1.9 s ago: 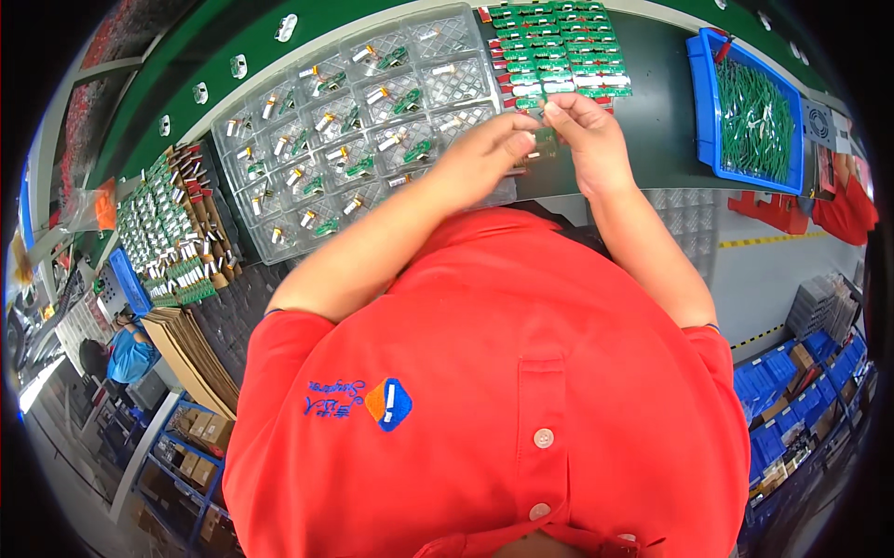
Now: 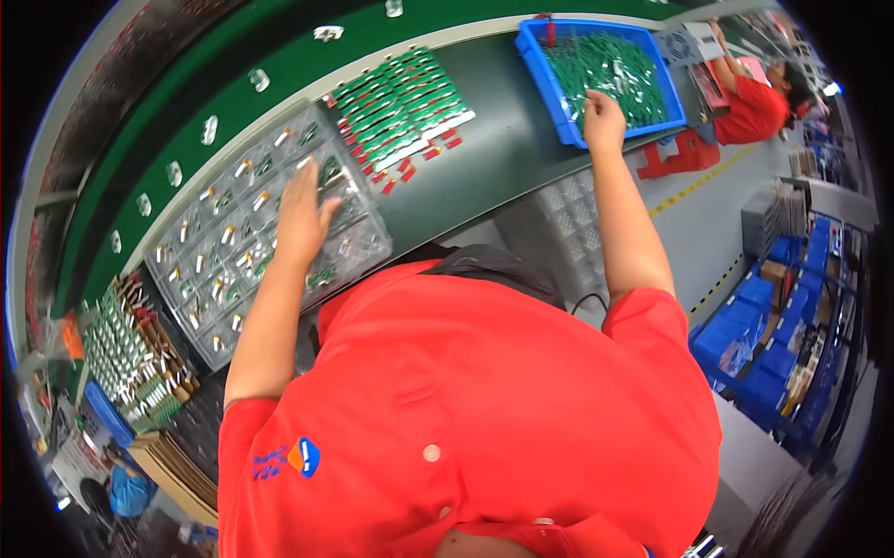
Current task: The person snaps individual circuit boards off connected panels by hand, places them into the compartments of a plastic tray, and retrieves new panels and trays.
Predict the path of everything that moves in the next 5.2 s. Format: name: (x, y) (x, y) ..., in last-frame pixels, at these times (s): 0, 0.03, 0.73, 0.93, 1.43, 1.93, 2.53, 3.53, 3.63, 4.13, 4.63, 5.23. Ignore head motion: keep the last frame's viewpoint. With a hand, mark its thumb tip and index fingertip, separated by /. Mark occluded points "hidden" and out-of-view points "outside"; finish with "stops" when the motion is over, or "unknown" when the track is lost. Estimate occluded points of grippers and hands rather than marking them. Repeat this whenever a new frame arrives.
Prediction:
left hand: (342, 196)/(321, 157) (339, 200)/(318, 162) (276, 327)/(246, 307) (262, 359)/(236, 345) (310, 371)/(304, 366) (325, 363)/(320, 361) (125, 349)/(122, 342) unknown
right hand: (588, 101)/(592, 93) (591, 101)/(596, 92) (595, 250)/(597, 245) (583, 285)/(579, 288) (569, 315)/(574, 307) (571, 294)/(575, 303) (572, 243)/(573, 247) (545, 325)/(543, 328) (546, 315)/(545, 317) (556, 250)/(558, 243) (518, 263)/(522, 253) (395, 201)/(396, 182)

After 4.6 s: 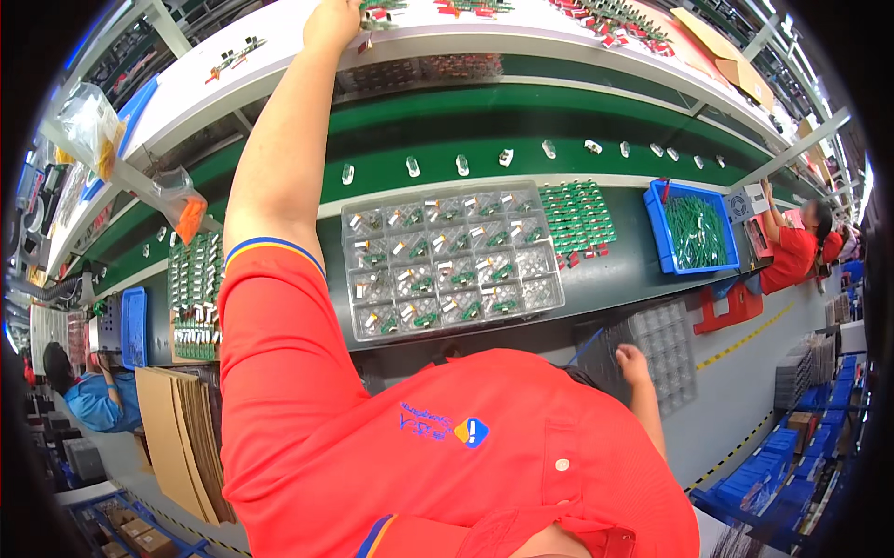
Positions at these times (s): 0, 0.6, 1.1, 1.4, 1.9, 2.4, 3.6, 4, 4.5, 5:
green circuit board with red connector: (374, 7) (368, 3) (365, 1) outside outside hidden hidden hidden (545, 268) (538, 265)
green circuit board with red connector: (374, 25) (354, 22) (323, 24) (328, 17) outside (514, 253) (588, 316) (541, 292) stops
left hand: (352, 4)/(346, 2) outside/(354, 0) (357, 0)/(354, 3) outside outside (312, 13)/(314, 9) (544, 283)/(545, 259) (500, 293)/(495, 270) (541, 279)/(547, 263) (530, 274)/(533, 260)
right hand: (617, 352)/(619, 347) (599, 255)/(595, 247) (378, 60)/(373, 33) (382, 37)/(380, 28) outside (523, 261)/(517, 256) (587, 321)/(582, 310) (556, 305)/(546, 286) (656, 406)/(658, 410) (605, 477)/(603, 483)

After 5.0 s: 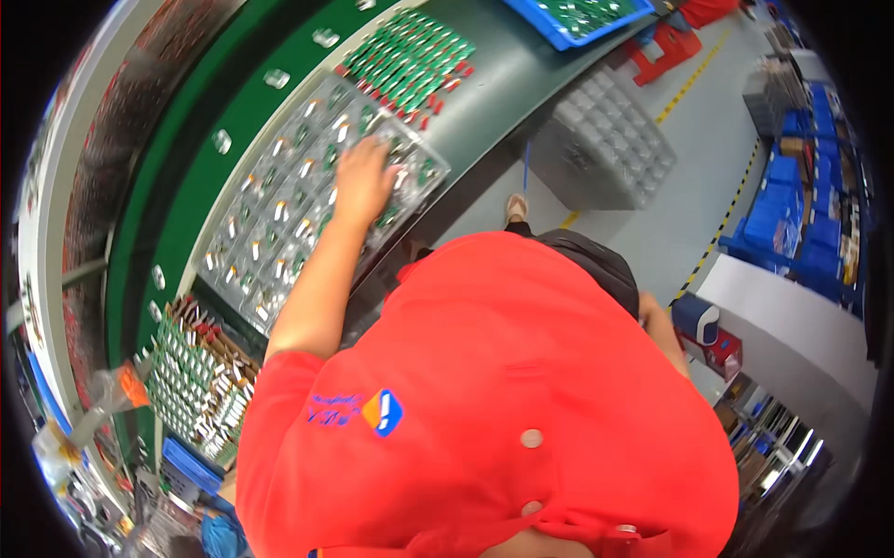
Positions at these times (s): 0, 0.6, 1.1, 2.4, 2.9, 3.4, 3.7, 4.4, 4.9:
clear plastic compartment tray: hidden (611, 138) (607, 141) (612, 143) (652, 130) (700, 147) (701, 138) (698, 144) (680, 106)
clear plastic compartment tray: hidden hidden (598, 145) (598, 151) (636, 136) (683, 152) (698, 145) (693, 154) (680, 145)
clear plastic compartment tray: hidden hidden (599, 143) (599, 150) (637, 135) (683, 150) (696, 141) (692, 150) (679, 143)
clear plastic compartment tray: hidden hidden (598, 144) (598, 150) (636, 135) (683, 150) (697, 143) (692, 152) (679, 144)
clear plastic compartment tray: hidden hidden (598, 144) (598, 150) (636, 135) (683, 151) (697, 144) (693, 152) (679, 144)
left hand: (393, 162)/(386, 144) (501, 190)/(498, 168) (533, 76)/(504, 57) (516, 57)/(488, 46) (517, 58)/(489, 46) (528, 61)/(503, 50) (683, 141)/(679, 141) (694, 145)/(681, 149) (669, 97)/(663, 106)
right hand: (624, 293)/(625, 299) (627, 212)/(626, 221) (623, 210)/(624, 215) (641, 210)/(641, 214) (667, 193)/(670, 199) (704, 191)/(712, 200) (700, 168)/(710, 175) (702, 156)/(699, 161) (714, 164)/(714, 167)

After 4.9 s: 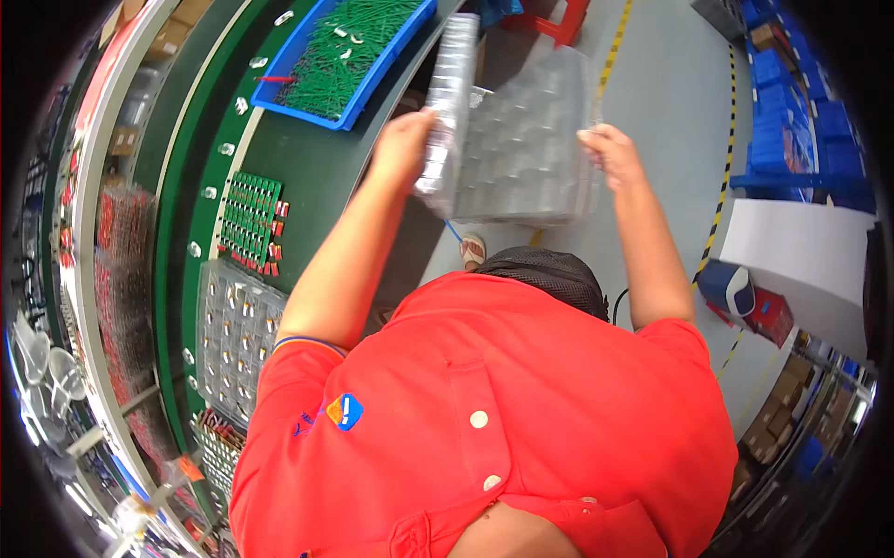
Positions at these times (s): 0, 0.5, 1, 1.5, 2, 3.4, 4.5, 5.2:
clear plastic compartment tray: (447, 114) (220, 315) (206, 392) (232, 368) (226, 360) (269, 315) stops
clear plastic compartment tray: (520, 142) (549, 148) (532, 146) (581, 161) (568, 197) (641, 183) (664, 181) (518, 173)
clear plastic compartment tray: (517, 139) (536, 151) (510, 156) (544, 176) (510, 218) (555, 136) (327, 138) (326, 156)
clear plastic compartment tray: (518, 141) (548, 145) (531, 142) (582, 156) (570, 191) (565, 141) (367, 129) (379, 140)
clear plastic compartment tray: (518, 141) (549, 146) (533, 143) (584, 158) (572, 193) (567, 142) (368, 131) (380, 142)
left hand: (422, 118)/(431, 131) (123, 441)/(131, 433) (221, 353)/(220, 354) (256, 313)/(234, 308) (250, 311)/(230, 304) (532, 134)/(535, 148) (225, 90)/(250, 86) (240, 107)/(272, 106)
right hand: (584, 134)/(590, 137) (629, 121)/(633, 126) (598, 105)/(604, 110) (634, 127)/(637, 134) (651, 178)/(651, 176) (692, 207)/(688, 207) (693, 215)/(691, 209) (589, 219)/(583, 219)

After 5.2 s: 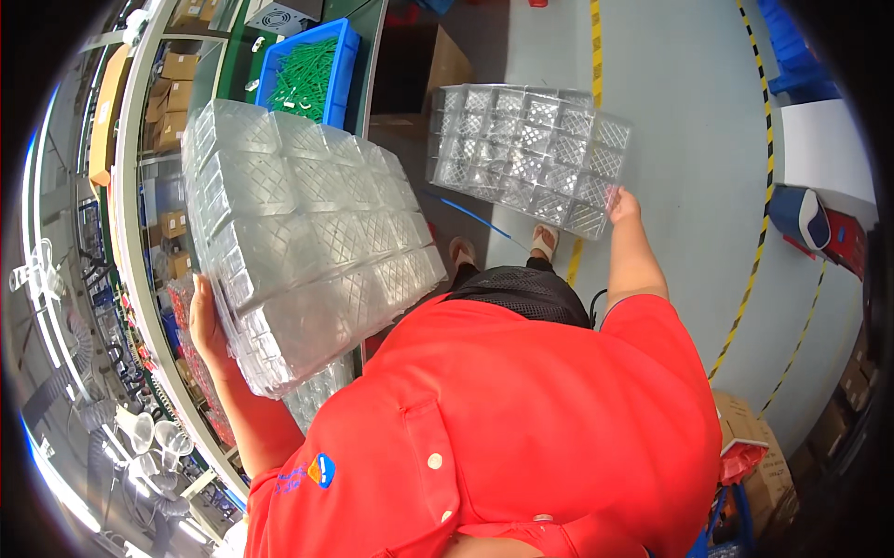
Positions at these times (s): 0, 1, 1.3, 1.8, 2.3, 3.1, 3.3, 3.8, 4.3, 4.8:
clear plastic compartment tray: (531, 156) hidden hidden hidden (489, 240) hidden hidden hidden hidden hidden
clear plastic compartment tray: (310, 237) (399, 262) (399, 271) (328, 210) (385, 203) (504, 156) (452, 185) stops
clear plastic compartment tray: (316, 239) (428, 251) (444, 244) (587, 159) (770, 233) (764, 321) (759, 280) (673, 186) (619, 191) (550, 152)
clear plastic compartment tray: (317, 240) (431, 250) (449, 241) (590, 157) (771, 231) (764, 321) (758, 278) (673, 185) (625, 194) (821, 334)
left hand: (197, 282)/(220, 263) (398, 217)/(426, 234) (424, 206)/(442, 237) (205, 257)/(229, 258) (366, 210)/(362, 237) (603, 174)/(591, 165) (604, 124)/(626, 150) (496, 120)/(537, 128) (519, 161)/(529, 170) (440, 172)/(461, 162)
right hand: (620, 184)/(614, 185) (442, 242)/(440, 233) (456, 214)/(455, 216) (735, 162)/(723, 145) (826, 305)/(822, 295) (772, 481)/(782, 456) (779, 464)/(794, 432) (784, 326)/(789, 312) (587, 284)/(599, 266) unknown

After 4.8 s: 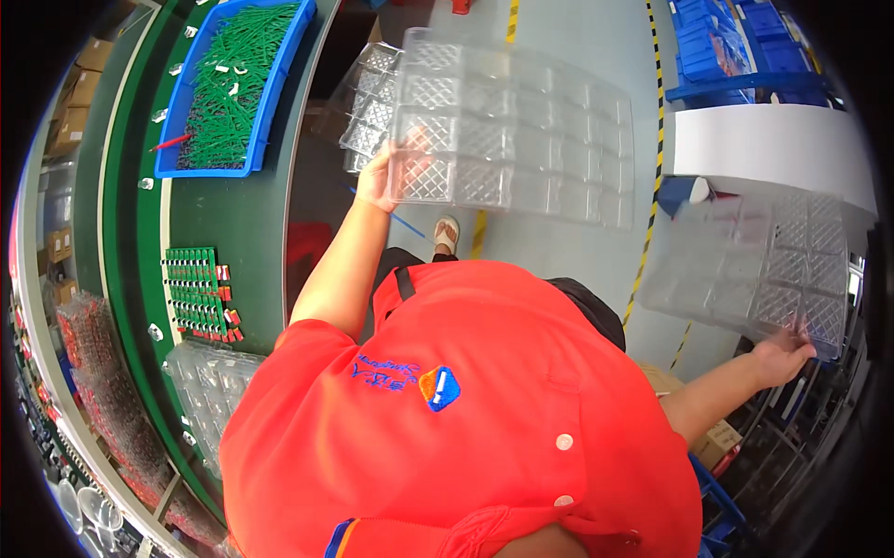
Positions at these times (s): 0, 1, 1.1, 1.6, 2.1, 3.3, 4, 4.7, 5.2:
clear plastic compartment tray: (506, 133) (380, 161) (380, 161) (380, 161) (380, 161) (380, 161) (380, 161) hidden hidden
clear plastic compartment tray: (747, 265) (530, 78) (276, 75) (198, 422) (236, 435) (427, 85) (466, 100) (200, 223) (200, 223)
left hand: (391, 146)/(411, 139) (472, 239)/(426, 157) (319, 253)/(328, 184) (227, 426)/(212, 404) (262, 481)/(249, 473) (195, 403)/(193, 387) (247, 371)/(248, 360) (307, 413)/(305, 407) (470, 447)/(473, 447)
right hand: (810, 352)/(803, 329) (587, 115)/(566, 108) (407, 202)/(406, 192) (281, 428)/(268, 424) (245, 330)/(241, 310) (516, 198)/(510, 184) (530, 163)/(533, 167) (149, 202)/(152, 203) (191, 234)/(192, 233)

